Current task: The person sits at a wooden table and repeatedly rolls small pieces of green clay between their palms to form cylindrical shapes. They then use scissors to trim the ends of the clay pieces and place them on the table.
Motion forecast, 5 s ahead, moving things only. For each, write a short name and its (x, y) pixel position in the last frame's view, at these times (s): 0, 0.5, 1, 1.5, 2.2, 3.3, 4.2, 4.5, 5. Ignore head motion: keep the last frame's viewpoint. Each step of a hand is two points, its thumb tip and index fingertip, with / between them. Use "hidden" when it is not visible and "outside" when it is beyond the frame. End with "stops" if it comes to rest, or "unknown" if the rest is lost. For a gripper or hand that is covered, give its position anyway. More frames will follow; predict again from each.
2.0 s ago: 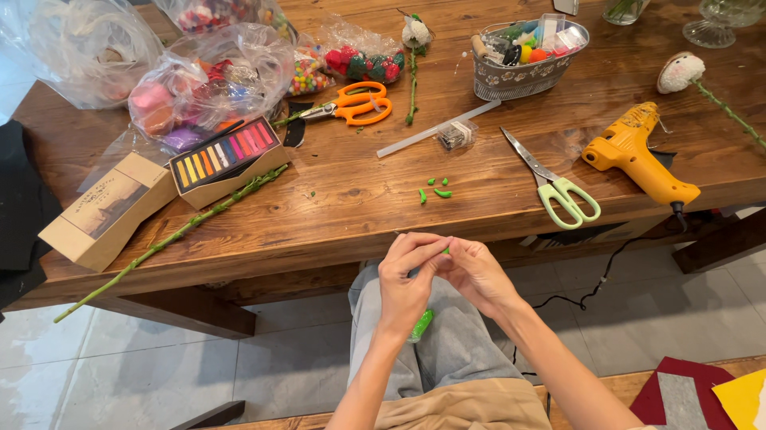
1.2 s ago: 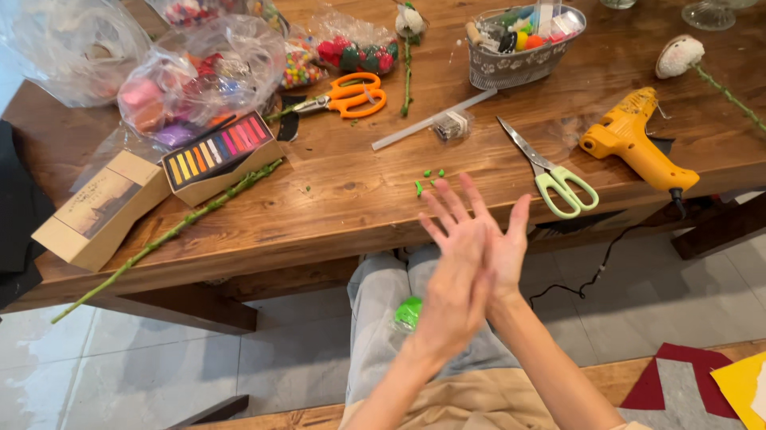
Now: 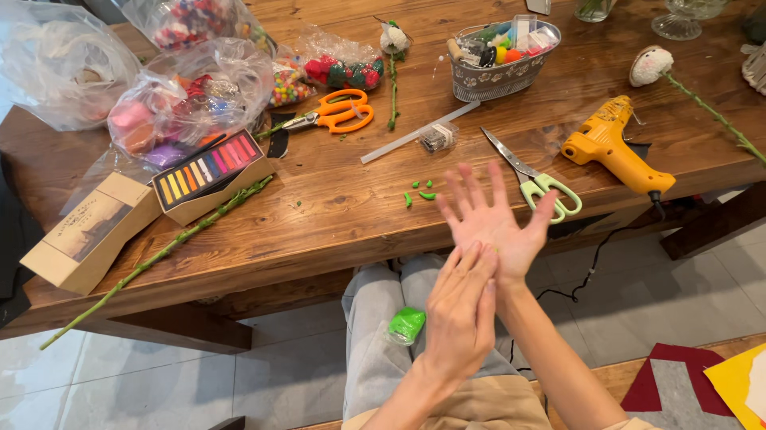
small green clay piece: (486, 253) (486, 253) (497, 249) (501, 249) (502, 242) (475, 237) (459, 240) stops
left hand: (486, 282)/(496, 253) (471, 270)/(484, 245) (478, 271)/(492, 248) (481, 275)/(496, 252) (484, 262)/(497, 242) (471, 242)/(471, 209) (456, 238)/(458, 226) stops
right hand: (555, 193)/(493, 163) (546, 203)/(483, 168) (555, 199)/(493, 162) (562, 197)/(497, 159) (566, 201)/(499, 156) (520, 203)/(477, 175) (464, 238)/(452, 246) (467, 239)/(446, 248) (468, 234)/(446, 242)

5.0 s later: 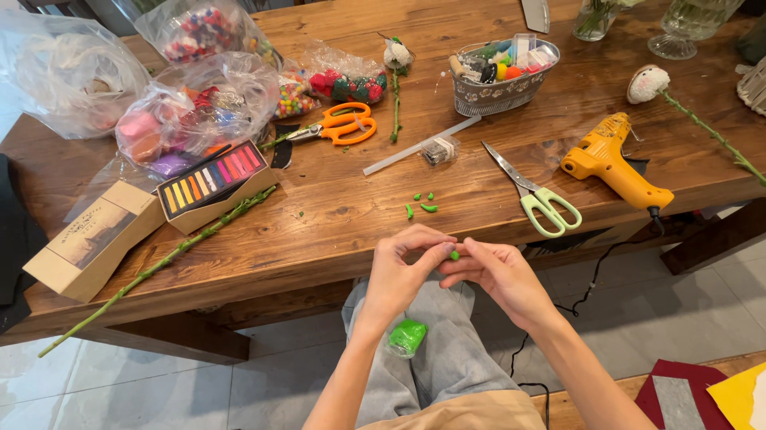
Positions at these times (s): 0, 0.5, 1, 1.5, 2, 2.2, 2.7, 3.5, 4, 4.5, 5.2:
small green clay piece: (454, 254) (449, 254) (415, 232) (397, 209) (431, 230) (441, 230) (453, 231) (475, 233) hidden hidden hidden
left hand: (453, 247)/(455, 239) (448, 248)/(450, 243) (412, 222)/(415, 219) (397, 198)/(407, 202) (432, 214)/(432, 204) (450, 239)/(445, 220) (437, 229)/(450, 211) (472, 234)/(476, 224) (505, 277)/(513, 237) (493, 257)/(490, 219) (490, 266)/(491, 227)
right hand: (466, 244)/(444, 252) (455, 256)/(438, 252) (449, 257)/(429, 249) (455, 238)/(439, 237) (430, 223)/(416, 221) (441, 220)/(426, 218) (444, 226)/(427, 224) (512, 182)/(452, 180) (538, 183)/(473, 180) (540, 183)/(463, 174) (563, 176)/(492, 160)

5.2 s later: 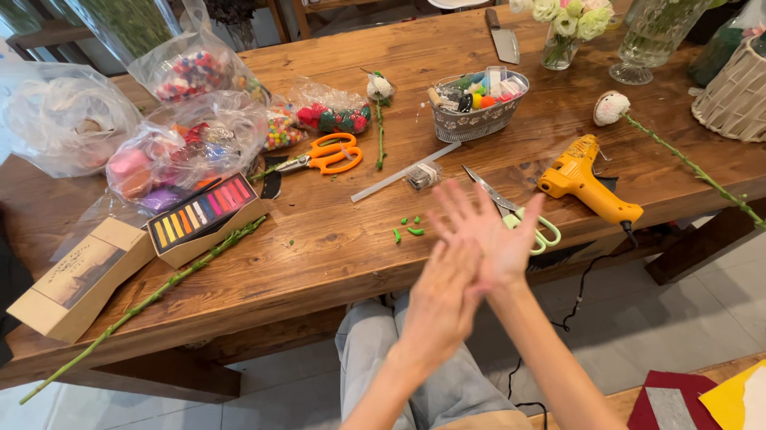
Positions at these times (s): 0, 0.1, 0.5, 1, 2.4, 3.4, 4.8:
small green clay piece: hidden hidden hidden (485, 242) (495, 252) (459, 243) (444, 239)
left hand: (481, 284)/(480, 247) (501, 298)/(503, 259) (484, 275)/(473, 231) (478, 286)/(478, 238) (495, 287)/(489, 238) (457, 249)/(451, 210) (445, 240)/(447, 236)
right hand: (543, 196)/(477, 183) (543, 190)/(480, 182) (520, 188)/(460, 171) (557, 186)/(500, 155) (559, 194)/(498, 165) (477, 223)/(454, 209) (467, 231)/(442, 236)

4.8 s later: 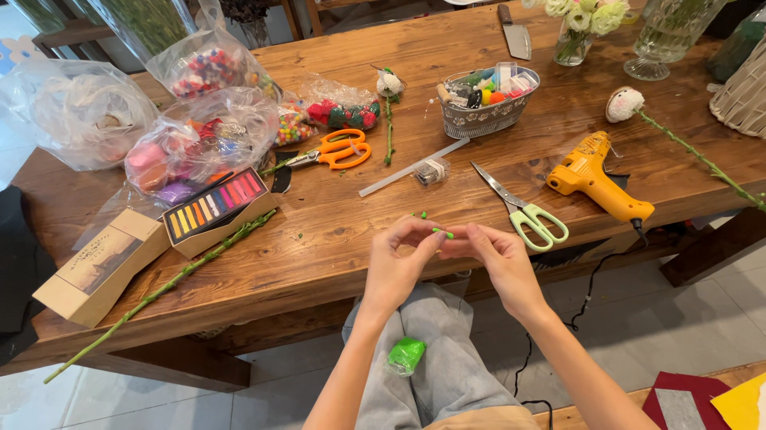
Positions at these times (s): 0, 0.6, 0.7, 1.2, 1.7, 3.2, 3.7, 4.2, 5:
small green clay piece: (444, 233) (438, 232) (438, 232) hidden hidden (359, 241) (353, 236) (374, 252) (378, 252)
scissors with pale green handles: (521, 207) (521, 207) (521, 207) (521, 207) (521, 207) (522, 214) (503, 269) (462, 339) (463, 332)
left hand: (445, 235)/(446, 230) (445, 238)/(446, 232) (445, 238)/(446, 232) (444, 236)/(445, 230) (444, 233)/(441, 229) (348, 244)/(356, 239) (354, 242)/(354, 235) (375, 258)/(374, 247) (379, 255)/(380, 244)
right hand: (467, 225)/(443, 231) (447, 236)/(435, 235) (446, 235)/(435, 233) (445, 237)/(434, 233) (446, 235)/(435, 231) (541, 244)/(555, 235) (488, 324)/(490, 315) (465, 375)/(486, 387) (465, 366)/(483, 373)

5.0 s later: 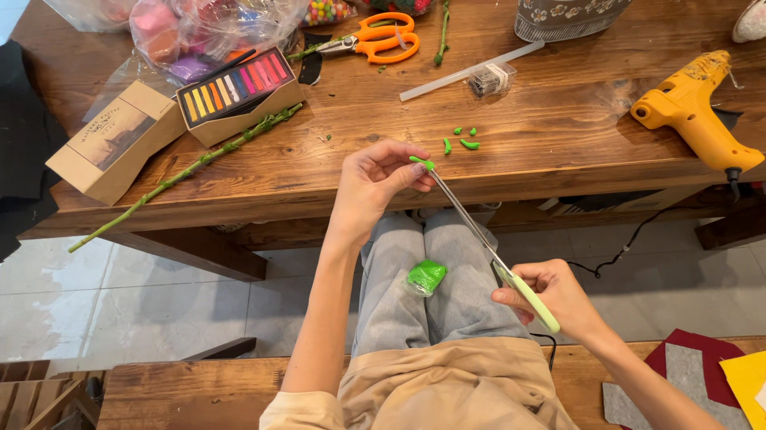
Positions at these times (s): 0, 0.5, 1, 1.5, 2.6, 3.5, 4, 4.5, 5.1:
small green clay piece: (424, 162) (425, 163) (424, 164) (425, 165) (431, 150) (480, 166) stops
scissors with pale green handles: (500, 264) (503, 264) (503, 265) (504, 266) (606, 127) (621, 130) stops
left hand: (425, 166)/(427, 154) (425, 166)/(428, 154) (424, 167)/(427, 155) (425, 169)/(430, 157) (427, 157)/(434, 144) (478, 169)/(485, 156) (480, 171)/(487, 156) stops
right hand: (494, 297)/(511, 307) (495, 298)/(512, 308) (495, 298)/(514, 307) (495, 298)/(516, 308) (606, 134)/(617, 122) (499, 172)/(488, 167) (500, 172)/(493, 160) (492, 179)/(494, 160) (509, 167)/(491, 169)

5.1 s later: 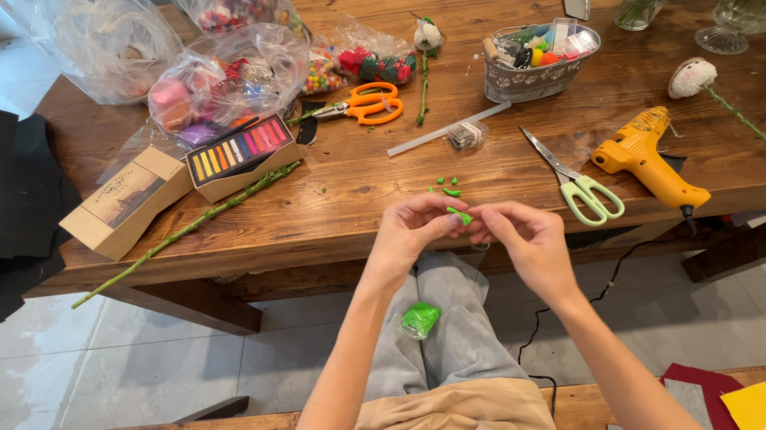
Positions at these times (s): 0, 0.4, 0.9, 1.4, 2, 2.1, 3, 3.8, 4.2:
small green clay piece: (461, 215) (463, 220) (468, 223) (474, 219) (475, 216) (472, 216) (470, 214) (483, 175) (477, 184)
left hand: (462, 217)/(463, 203) (467, 225)/(471, 208) (467, 217)/(471, 207) (475, 214)/(475, 202) (476, 209)/(474, 197) (473, 210)/(472, 202) (467, 204)/(468, 197) (447, 199)/(454, 192) (432, 219)/(438, 212)
right hand: (483, 212)/(468, 215) (472, 226)/(459, 226) (478, 222)/(462, 231) (482, 218)/(470, 220) (480, 217)/(473, 213) (478, 218)/(471, 215) (481, 207)/(469, 208) (489, 181)/(486, 182) (484, 186)/(486, 189)

